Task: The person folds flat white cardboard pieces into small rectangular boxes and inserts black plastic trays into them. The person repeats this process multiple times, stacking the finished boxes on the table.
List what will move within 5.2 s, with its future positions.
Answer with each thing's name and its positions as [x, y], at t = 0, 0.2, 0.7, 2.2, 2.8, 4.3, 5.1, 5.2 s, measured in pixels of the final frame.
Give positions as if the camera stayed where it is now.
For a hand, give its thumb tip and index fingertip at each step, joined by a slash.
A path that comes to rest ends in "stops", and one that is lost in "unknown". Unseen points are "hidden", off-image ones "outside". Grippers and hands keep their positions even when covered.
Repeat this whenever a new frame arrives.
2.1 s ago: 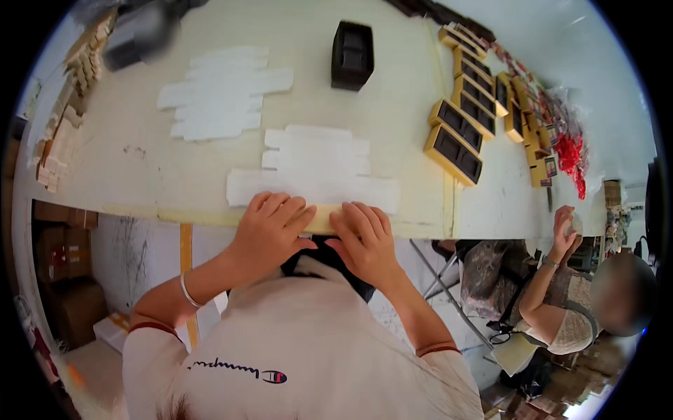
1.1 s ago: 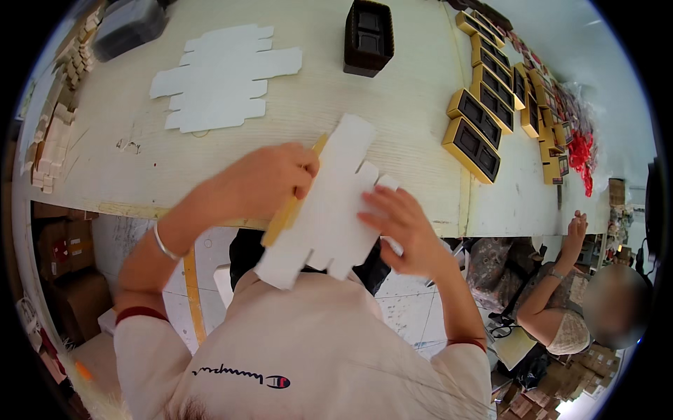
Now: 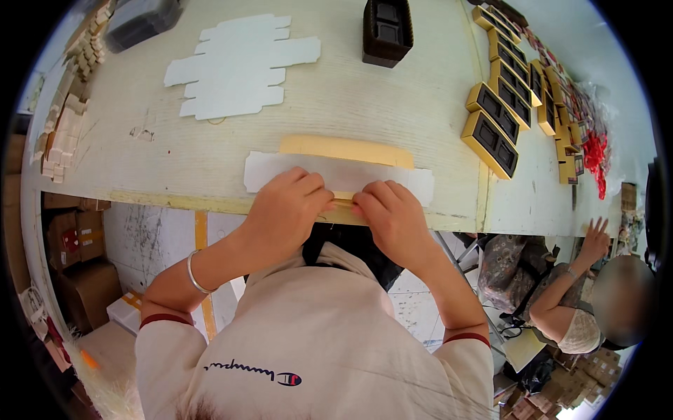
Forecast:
gold and white cardboard box: [339, 173] [341, 170] [338, 174] [344, 156] [348, 155] [355, 154] stops
left hand: [324, 210]/[329, 192] [324, 187]/[327, 163] [305, 172]/[331, 165] [344, 213]/[345, 194] [334, 219]/[332, 208] [350, 205]/[357, 189] [355, 205]/[351, 195] [356, 203]/[356, 189]
right hand: [358, 211]/[362, 204] [366, 191]/[361, 187] [361, 207]/[353, 193] [359, 212]/[359, 206] [359, 219]/[355, 201] [362, 203]/[369, 198] [363, 218]/[361, 208] [364, 209]/[367, 193]

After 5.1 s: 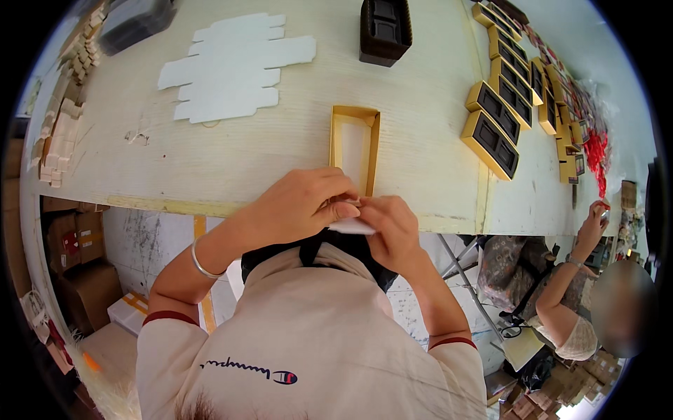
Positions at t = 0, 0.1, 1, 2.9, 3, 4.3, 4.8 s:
gold and white cardboard box: [353, 157] [353, 158] [351, 153] [320, 171] [320, 172] [325, 191] [325, 182]
black plastic tray: hidden hidden hidden [394, 18] [397, 17] [324, 173] [325, 163]
left hand: [351, 209]/[347, 198] [352, 207]/[352, 192] [326, 205]/[335, 199] [311, 199]/[320, 149] [310, 200]/[319, 147] [300, 199]/[299, 145] [295, 186]/[313, 144]
right hand: [360, 221]/[357, 211] [361, 212]/[364, 196] [367, 209]/[360, 202] [398, 53]/[407, 49] [399, 53]/[408, 48] [362, 194]/[366, 163] [365, 185]/[358, 155]

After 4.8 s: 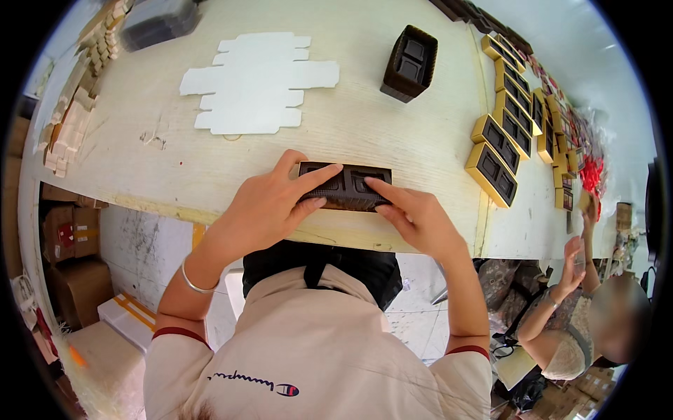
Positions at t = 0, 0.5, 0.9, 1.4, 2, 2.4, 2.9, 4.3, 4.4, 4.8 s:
gold and white cardboard box: [342, 204] [343, 203] [349, 202] [483, 164] stops
black plastic tray: [344, 186] [345, 187] [350, 198] [488, 162] stops
gold and white cardboard box: hidden hidden hidden [261, 80] [233, 81] [342, 157] [353, 180] [358, 198] [359, 197] [352, 200]
left hand: [311, 205]/[331, 166] [307, 211]/[339, 181] [318, 232]/[353, 201] [248, 132]/[252, 102] [236, 120]/[235, 116] [319, 228]/[323, 215] [318, 229]/[329, 215] [372, 178]/[382, 173] [351, 199]/[362, 184] [324, 244]/[329, 227]
right hand: [376, 209]/[372, 180] [376, 211]/[370, 185] [366, 227]/[371, 184] [484, 187]/[496, 168] [376, 202]/[381, 174] [360, 230]/[350, 219] [366, 237]/[367, 222] [349, 209]/[364, 212] [350, 207]/[364, 206] [355, 249]/[361, 230]

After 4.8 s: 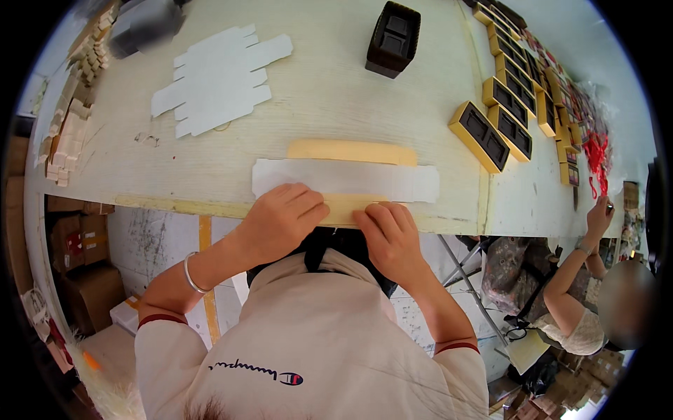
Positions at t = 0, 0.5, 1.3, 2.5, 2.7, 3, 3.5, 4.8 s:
gold and white cardboard box: [345, 181] [345, 189] [352, 171] [341, 163] [345, 161] [344, 160] [347, 164] [352, 168]
left hand: [319, 227]/[323, 209] [322, 226]/[323, 213] [313, 200]/[337, 192] [334, 224]/[338, 204] [340, 217]/[340, 199] [337, 225]/[340, 207] [333, 226]/[337, 220] [337, 221]/[344, 198]
right hand: [352, 231]/[356, 210] [369, 223]/[360, 210] [340, 227]/[349, 220] [354, 223]/[352, 213] [351, 218]/[356, 201] [348, 224]/[351, 198] [355, 220]/[360, 214] [390, 224]/[379, 193]

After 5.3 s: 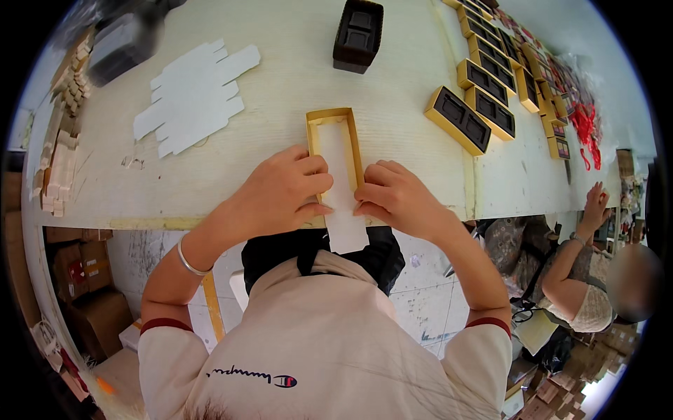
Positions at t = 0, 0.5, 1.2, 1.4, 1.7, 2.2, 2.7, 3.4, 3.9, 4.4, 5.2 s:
gold and white cardboard box: [335, 161] [336, 151] [329, 156] [333, 153] [335, 152] [334, 153] [324, 155] [340, 133] [349, 167] [346, 166] [328, 175]
black plastic tray: hidden hidden hidden hidden hidden hidden [361, 24] [421, 55] [352, 151] [346, 155] [329, 168]
left hand: [321, 208]/[318, 193] [333, 200]/[333, 189] [328, 209]/[332, 188] [330, 205]/[330, 182] [329, 189]/[327, 172] [319, 202]/[321, 200] [352, 232]/[357, 185] [331, 198]/[316, 158] [330, 199]/[332, 136] [323, 187]/[342, 139] [306, 197]/[331, 154]
right hand: [360, 213]/[360, 199] [344, 201]/[347, 192] [347, 215]/[339, 195] [345, 202]/[342, 180] [344, 202]/[350, 176] [351, 210]/[347, 203] [372, 67]/[373, 60] [482, 87]/[464, 64] [392, 134]/[385, 118] [374, 178]/[361, 145] [367, 197]/[351, 170]

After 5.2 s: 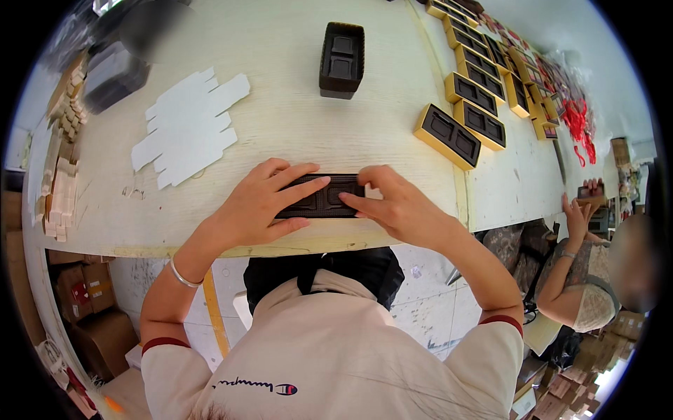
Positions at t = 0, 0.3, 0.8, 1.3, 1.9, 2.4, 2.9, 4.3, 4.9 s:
gold and white cardboard box: [321, 202] [331, 205] [457, 140] stops
black plastic tray: [321, 195] [330, 201] [457, 137] stops
bundle of gold and white box blanks: hidden hidden [35, 176] [35, 176] hidden [127, 218] [276, 224] [342, 196] [327, 220]
thin stack of white box blanks: [189, 127] [189, 127] [189, 127] [189, 127] [189, 127] [189, 127] [189, 127] [189, 127] [190, 111]
thin rubber band: hidden hidden hidden hidden hidden hidden hidden [153, 106] [109, 118]
left hand: [301, 223]/[323, 181] [323, 227]/[339, 184] [229, 166]/[214, 132] [72, 154]/[49, 140] unknown
right hand: [360, 219]/[342, 195] [353, 221]/[350, 199] [466, 154]/[474, 135] [281, 140]/[261, 116] [308, 177]/[290, 157] [247, 313]/[218, 293] [250, 302]/[260, 294] [132, 134]/[142, 126] [215, 146]/[213, 132]

